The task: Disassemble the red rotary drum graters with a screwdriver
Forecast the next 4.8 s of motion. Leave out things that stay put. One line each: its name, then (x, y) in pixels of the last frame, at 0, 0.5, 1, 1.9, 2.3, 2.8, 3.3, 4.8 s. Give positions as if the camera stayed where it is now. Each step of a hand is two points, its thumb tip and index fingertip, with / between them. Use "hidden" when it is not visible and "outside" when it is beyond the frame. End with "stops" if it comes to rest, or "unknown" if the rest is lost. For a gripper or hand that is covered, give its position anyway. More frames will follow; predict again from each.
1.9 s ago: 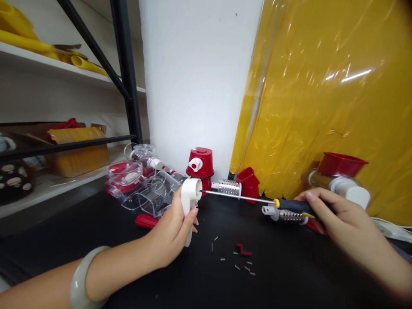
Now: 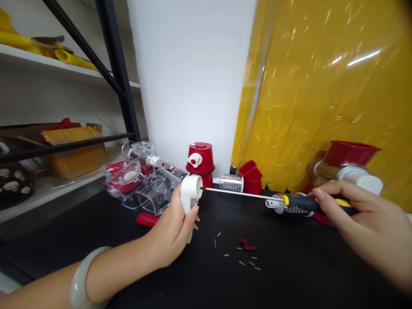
black and yellow screwdriver: (285, 200) (280, 207) (283, 202) (277, 202) (276, 197) (282, 200) (281, 196) (279, 199)
right hand: (310, 193)/(314, 200) (295, 188)/(292, 207) (317, 196)/(311, 202) (304, 195)/(306, 211) (310, 189)/(302, 189) (317, 200)/(319, 199) (317, 188)/(310, 198) (311, 185)/(301, 191)

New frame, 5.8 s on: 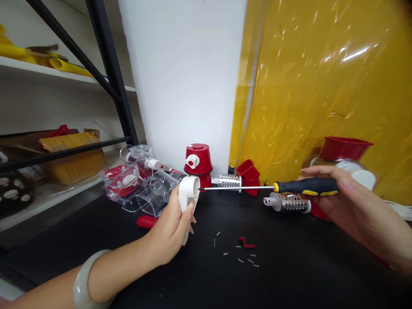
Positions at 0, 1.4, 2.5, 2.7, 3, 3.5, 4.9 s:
black and yellow screwdriver: (276, 187) (279, 190) (288, 204) (290, 207) (290, 208) (293, 215) (294, 216)
white crank handle with red grip: (187, 203) (188, 203) (197, 197) (199, 199) (200, 204) (210, 217) (209, 213)
left hand: (191, 204)/(190, 186) (193, 206)/(193, 188) (205, 199)/(206, 186) (205, 209)/(207, 191) (207, 213)/(211, 194) (207, 223)/(218, 197) (210, 221)/(216, 202)
right hand: (336, 177)/(308, 177) (320, 183)/(317, 171) (321, 201)/(311, 199) (322, 205)/(312, 202) (322, 204)/(315, 203) (320, 206)/(318, 209) (323, 205)/(319, 210)

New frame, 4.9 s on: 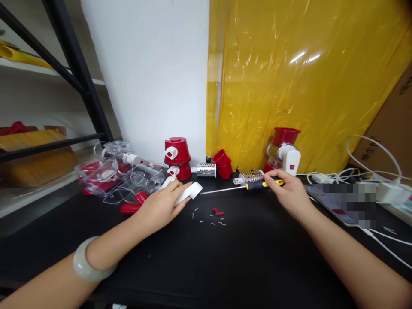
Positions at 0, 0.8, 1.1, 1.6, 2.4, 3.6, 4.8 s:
black and yellow screwdriver: (247, 186) (248, 186) (246, 187) (234, 195) (238, 208) stops
white crank handle with red grip: (186, 194) (187, 195) (192, 197) (185, 188) (180, 188) (184, 195) (183, 195)
left hand: (187, 199)/(192, 185) (186, 199)/(193, 184) (184, 200)/(196, 186) (185, 193)/(187, 186) (183, 193)/(188, 185) (188, 199)/(194, 195) (188, 199)/(194, 194)
right hand: (263, 175)/(264, 180) (265, 176)/(266, 179) (262, 177)/(262, 181) (244, 196)/(246, 193) (197, 190)/(194, 190) (201, 198)/(202, 201) (201, 195)/(201, 197)

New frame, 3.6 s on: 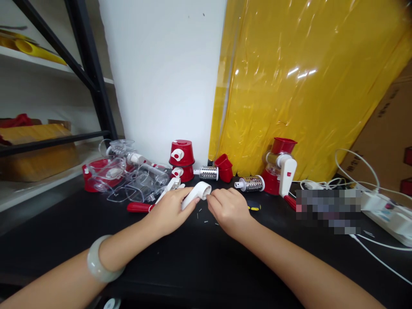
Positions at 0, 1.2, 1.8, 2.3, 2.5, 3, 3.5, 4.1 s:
white crank handle with red grip: (193, 195) (193, 195) (193, 195) (193, 193) (193, 194) (192, 193) (186, 196) (198, 204)
left hand: (198, 199)/(202, 196) (198, 199)/(202, 195) (199, 198)/(203, 194) (198, 198)/(202, 190) (199, 198)/(202, 191) (198, 198)/(200, 194) (186, 188)/(195, 191) (198, 211)/(204, 195)
right hand: (210, 199)/(210, 202) (208, 196)/(208, 197) (208, 198)/(207, 199) (209, 197)/(208, 198) (210, 197)/(207, 199) (209, 203)/(209, 205) (208, 204)/(206, 202) (206, 200)/(210, 215)

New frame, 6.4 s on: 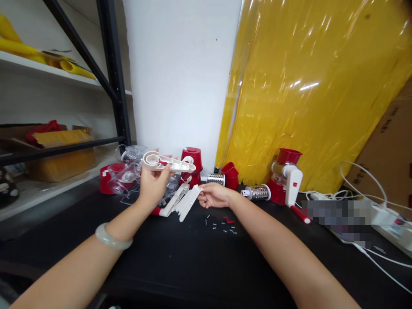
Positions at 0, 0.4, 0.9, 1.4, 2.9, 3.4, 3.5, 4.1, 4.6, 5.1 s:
white crank handle with red grip: (167, 163) (165, 163) (169, 166) (171, 168) (192, 191) (195, 193) (196, 193) (199, 194) (199, 190) (194, 202)
flat white crank cover plate: (189, 202) (184, 201) (178, 205) hidden hidden hidden hidden hidden hidden hidden
left hand: (171, 164)/(161, 152) (170, 164)/(156, 152) (174, 167)/(161, 155) (175, 169)/(162, 156) (203, 202)/(198, 183) (204, 204)/(202, 182) (204, 205)/(203, 180) (206, 205)/(207, 183) (198, 191)/(198, 175) (195, 187)/(201, 189)
right hand: (195, 191)/(202, 194) (187, 184)/(194, 189) (181, 201)/(182, 201) (180, 204)/(180, 207) (203, 196)/(203, 193) (205, 197)/(203, 197) (207, 197)/(205, 198) (208, 199)/(208, 202) (210, 193)/(206, 189) (208, 197)/(204, 197)

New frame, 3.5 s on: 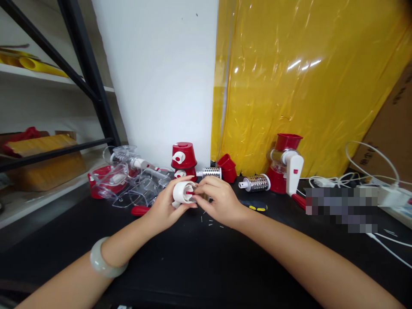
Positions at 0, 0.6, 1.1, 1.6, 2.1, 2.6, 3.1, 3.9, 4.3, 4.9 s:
white crank handle with red grip: (183, 192) (187, 193) (187, 188) (182, 202) (179, 217) (179, 220) (179, 218) (183, 215) (189, 213) (194, 206)
left hand: (194, 203)/(190, 177) (196, 203)/(196, 179) (185, 189)/(186, 172) (181, 186)/(191, 186) (191, 192)/(197, 201) (193, 199)/(196, 206) (191, 195)/(197, 202) (191, 192)/(195, 199) (193, 191)/(196, 193) (194, 190)/(191, 183)
right hand: (194, 195)/(193, 196) (197, 198)/(197, 200) (198, 190)/(194, 186) (196, 195)/(191, 196) (193, 201)/(193, 204) (190, 209)/(195, 209) (193, 207)/(191, 206) (193, 205)/(193, 205) (192, 203)/(195, 205) (196, 197)/(202, 203)

